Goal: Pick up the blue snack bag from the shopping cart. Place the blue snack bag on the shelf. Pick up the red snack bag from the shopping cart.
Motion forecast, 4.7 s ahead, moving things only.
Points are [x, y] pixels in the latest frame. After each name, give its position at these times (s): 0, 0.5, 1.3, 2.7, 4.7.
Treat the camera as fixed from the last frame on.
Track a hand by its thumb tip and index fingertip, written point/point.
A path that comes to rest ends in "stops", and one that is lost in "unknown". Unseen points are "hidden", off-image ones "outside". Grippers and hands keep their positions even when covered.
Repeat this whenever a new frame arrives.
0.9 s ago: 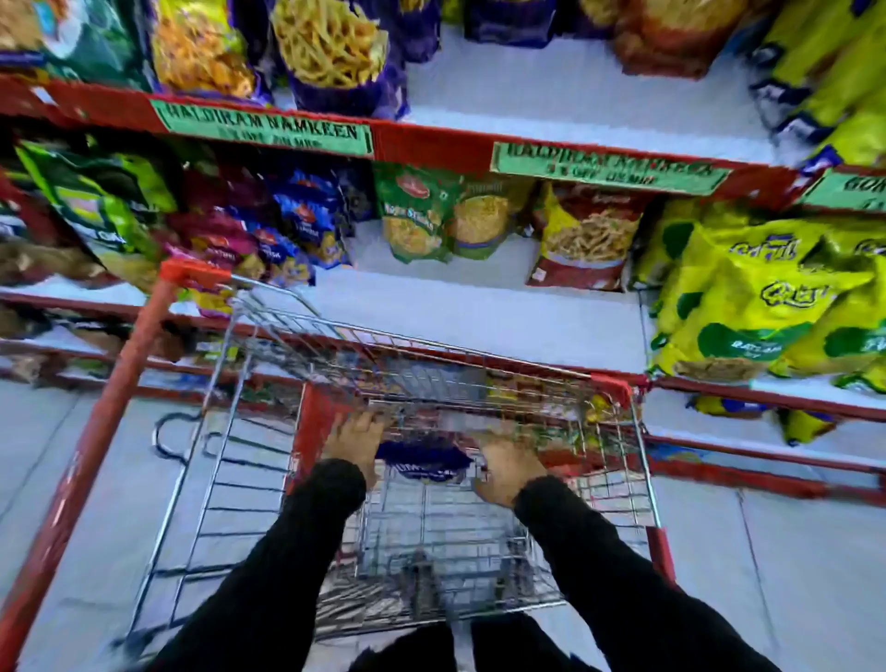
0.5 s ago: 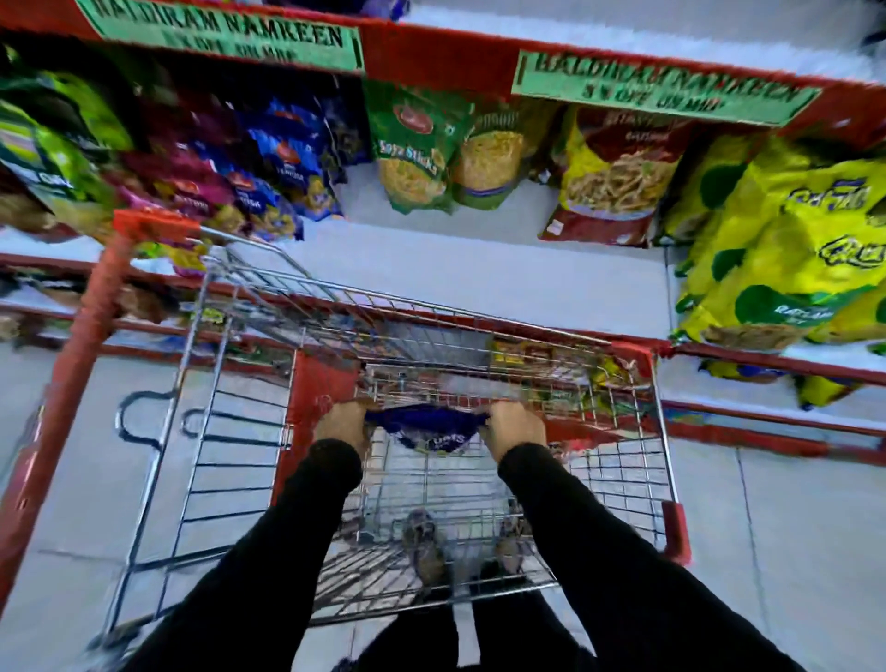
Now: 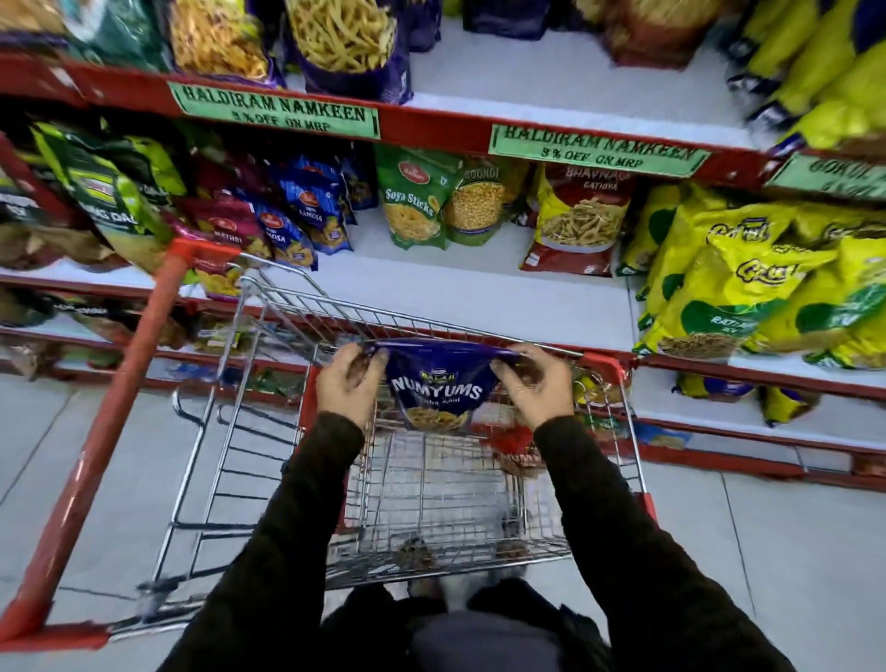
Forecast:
blue Numyums snack bag: [438, 385] [528, 208] outside outside outside
red Numyums snack bag: [515, 449] [515, 449] hidden hidden [569, 450]
left hand: [382, 356]/[377, 358] [444, 102]/[437, 97] outside outside/[452, 19] [504, 458]/[502, 451]
right hand: [492, 364]/[496, 358] [635, 135]/[642, 124] outside outside/[545, 59] [607, 457]/[602, 454]

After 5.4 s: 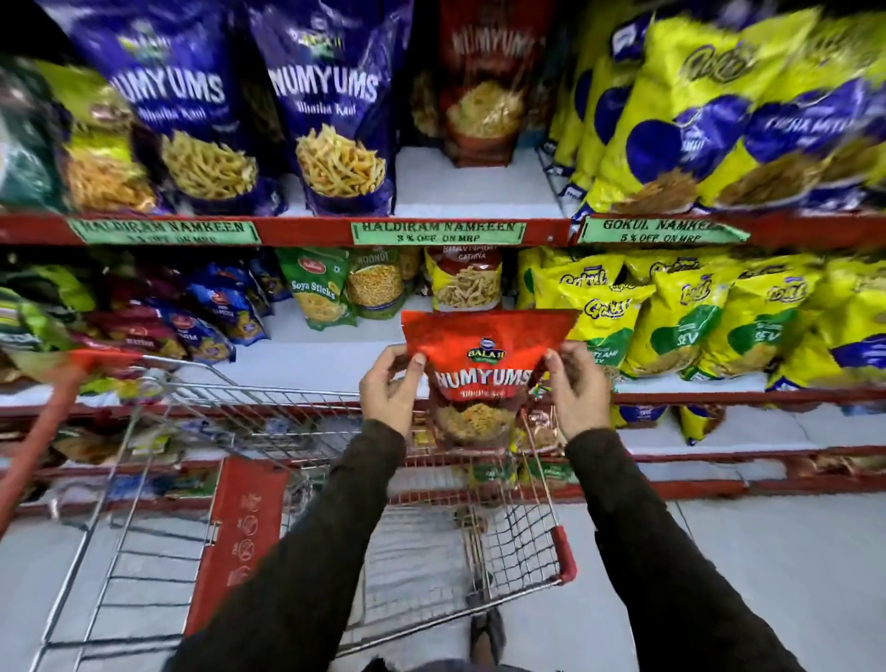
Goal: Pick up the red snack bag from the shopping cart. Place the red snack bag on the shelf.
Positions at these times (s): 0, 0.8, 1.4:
red Numyums snack bag: [483, 377] [517, 87] [496, 95]
left hand: [421, 359]/[421, 356] [453, 24]/[446, 25] [440, 86]/[437, 91]
right hand: [548, 355]/[546, 355] [599, 23]/[594, 28] [550, 80]/[543, 88]

